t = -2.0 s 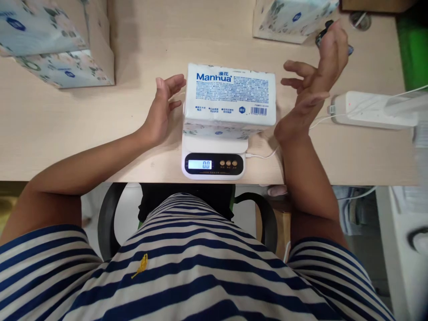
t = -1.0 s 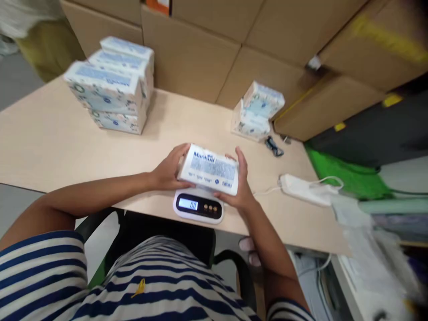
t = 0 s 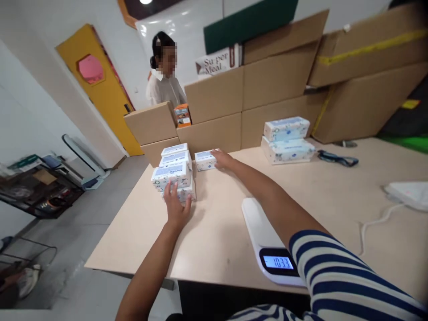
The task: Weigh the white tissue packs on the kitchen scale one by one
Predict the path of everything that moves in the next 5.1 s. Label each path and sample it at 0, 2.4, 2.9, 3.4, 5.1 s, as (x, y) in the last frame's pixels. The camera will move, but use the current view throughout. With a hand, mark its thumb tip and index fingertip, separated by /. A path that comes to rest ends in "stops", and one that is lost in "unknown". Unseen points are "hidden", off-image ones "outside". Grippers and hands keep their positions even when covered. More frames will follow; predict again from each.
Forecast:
white Manhua tissue pack: (286, 129) (286, 129) (286, 129) (286, 129) (292, 113)

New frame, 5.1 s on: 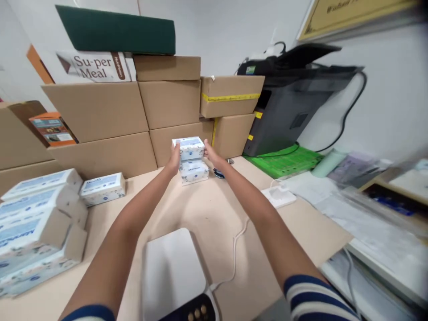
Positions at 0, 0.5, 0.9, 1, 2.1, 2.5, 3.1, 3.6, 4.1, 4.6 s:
white Manhua tissue pack: (189, 148) (164, 250) (167, 266) (167, 266) (167, 266) (167, 266) (163, 257) (110, 187) (108, 186) (103, 188)
right hand: (198, 138)/(190, 147) (217, 276)/(198, 238) (203, 218)/(193, 210) (203, 213)/(189, 207) (210, 221)/(186, 203) (208, 226)/(189, 198) (164, 289)/(142, 233) (105, 210)/(94, 172) (102, 197)/(92, 178) (91, 202)/(95, 176)

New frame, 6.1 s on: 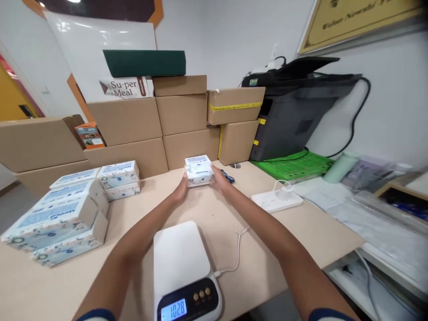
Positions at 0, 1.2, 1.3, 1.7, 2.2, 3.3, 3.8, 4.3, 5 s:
white Manhua tissue pack: (199, 173) (186, 231) (185, 232) (187, 233) (187, 233) (186, 238) (164, 245) (136, 215) (131, 209)
left hand: (185, 171)/(192, 169) (140, 255)/(145, 233) (139, 249)/(145, 232) (136, 250)/(145, 228) (136, 245)/(149, 228) unknown
right hand: (207, 162)/(206, 165) (202, 226)/(192, 203) (197, 230)/(189, 207) (214, 213)/(199, 187) (227, 204)/(203, 186) (204, 234)/(203, 195) (179, 257)/(174, 223) (145, 222)/(147, 196) (137, 221)/(133, 199)

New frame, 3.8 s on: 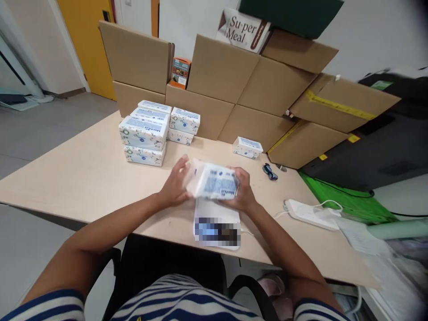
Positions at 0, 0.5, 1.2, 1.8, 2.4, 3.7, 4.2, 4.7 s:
white Manhua tissue pack: (214, 182) (187, 153) (180, 147) (179, 144) stops
left hand: (189, 199)/(188, 166) (185, 168)/(184, 156) (185, 169)/(186, 172) (90, 120)/(116, 128) (95, 121)/(129, 129) (115, 133)/(129, 138) (118, 132)/(126, 134) (122, 133)/(110, 130)
right hand: (213, 197)/(233, 171) (188, 162)/(194, 144) (182, 158)/(184, 140) (183, 153)/(183, 138) (185, 148)/(186, 139) (152, 157)/(161, 164) (153, 156)/(165, 161) (153, 156)/(162, 158)

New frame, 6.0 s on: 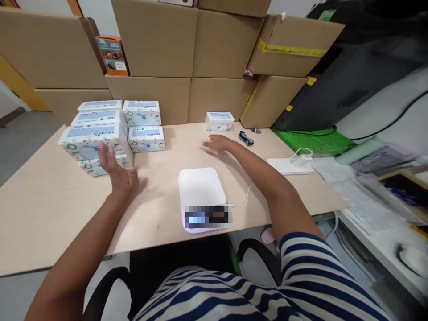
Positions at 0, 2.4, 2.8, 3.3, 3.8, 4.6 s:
white Manhua tissue pack: (219, 121) (203, 171) (207, 169) (207, 169) (207, 169) (199, 179)
left hand: (134, 170)/(109, 146) (165, 165)/(175, 158) (148, 169)/(159, 157) (164, 173)/(166, 156) (163, 175)/(163, 154) (178, 213)/(162, 180)
right hand: (200, 144)/(206, 140) (241, 149)/(216, 158) (255, 146)/(234, 150) (254, 147)/(234, 146) (250, 150)/(230, 145) (209, 187)/(212, 175)

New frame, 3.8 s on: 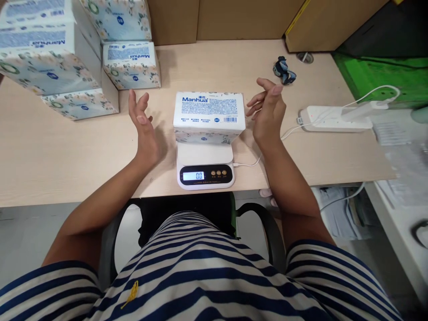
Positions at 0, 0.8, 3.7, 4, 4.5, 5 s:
white Manhua tissue pack: (209, 116) (193, 130) (115, 33) stops
left hand: (140, 121)/(146, 89) (163, 170)/(134, 128) (167, 116)/(172, 114) (163, 116)/(168, 114) (164, 117)/(168, 113) (173, 129)/(175, 116)
right hand: (282, 84)/(251, 78) (208, 141)/(211, 123) (241, 115)/(231, 112) (231, 119)/(225, 118) (228, 121)/(222, 120) (224, 122)/(219, 122)

